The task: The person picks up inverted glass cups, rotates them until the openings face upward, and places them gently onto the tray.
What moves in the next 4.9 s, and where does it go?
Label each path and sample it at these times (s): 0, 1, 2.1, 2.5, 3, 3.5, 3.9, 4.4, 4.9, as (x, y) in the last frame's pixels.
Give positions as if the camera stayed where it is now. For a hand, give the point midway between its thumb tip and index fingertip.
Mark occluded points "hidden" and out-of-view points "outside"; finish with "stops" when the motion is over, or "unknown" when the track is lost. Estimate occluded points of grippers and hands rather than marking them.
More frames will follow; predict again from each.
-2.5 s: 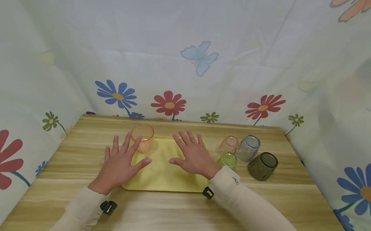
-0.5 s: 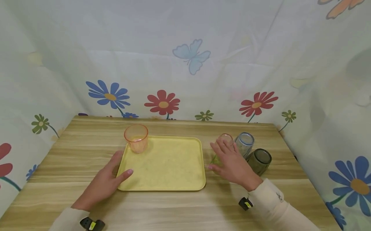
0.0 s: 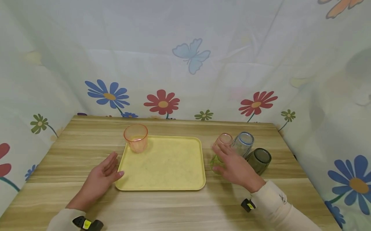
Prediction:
right hand: (209, 156) (213, 155) (217, 153) (217, 153) (218, 152) (217, 151) (217, 150) (215, 148) (211, 147)

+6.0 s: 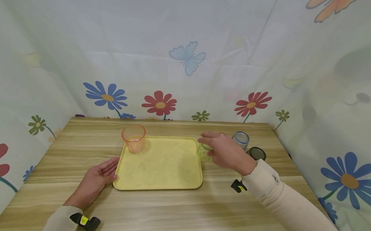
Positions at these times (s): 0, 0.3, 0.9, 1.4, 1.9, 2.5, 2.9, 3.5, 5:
light green glass cup: (203, 151) (204, 152) (200, 151) (198, 151) (196, 151) (194, 151) (191, 150) (188, 149) (178, 148)
right hand: (199, 146) (199, 146) (196, 146) (194, 146) (192, 147) (189, 147) (187, 146) (184, 146) (174, 144)

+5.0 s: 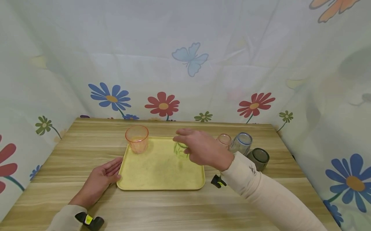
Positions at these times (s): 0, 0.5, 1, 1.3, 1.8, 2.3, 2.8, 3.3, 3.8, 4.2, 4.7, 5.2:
light green glass cup: (181, 149) (178, 149) (177, 148) (175, 148) (172, 148) (168, 148) (163, 148) (159, 148) (156, 148) (155, 148) (154, 148) (157, 146)
left hand: (121, 165) (121, 165) (121, 165) (121, 165) (121, 165) (121, 165) (121, 165) (121, 165) (122, 165) (123, 164) (141, 157) (148, 148)
right hand: (176, 145) (175, 144) (173, 143) (172, 143) (168, 144) (164, 144) (160, 144) (156, 144) (152, 143) (152, 142) stops

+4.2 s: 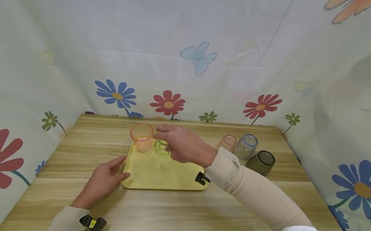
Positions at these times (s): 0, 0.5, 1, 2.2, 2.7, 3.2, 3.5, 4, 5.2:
light green glass cup: (161, 148) (160, 147) (163, 146) (163, 139) (158, 135) (163, 132) (163, 131) (164, 128) (170, 131)
left hand: (128, 162) (146, 156) (153, 147) (153, 137) (154, 132) (154, 130) (154, 128) (154, 125) (161, 124)
right hand: (158, 142) (156, 141) (157, 140) (165, 129) (160, 140) (157, 142) (160, 137) (168, 128) (177, 125)

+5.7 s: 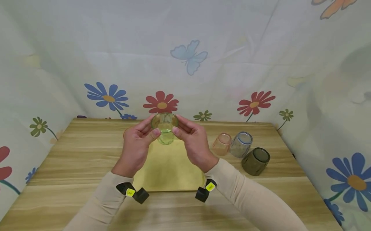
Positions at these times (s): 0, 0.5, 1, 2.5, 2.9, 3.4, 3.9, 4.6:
left hand: (155, 121) (155, 120) (155, 119) (156, 123) (157, 123) (157, 125) (158, 127) (159, 129)
right hand: (172, 122) (172, 121) (171, 119) (171, 123) (170, 125) (170, 127) (170, 128) (171, 130)

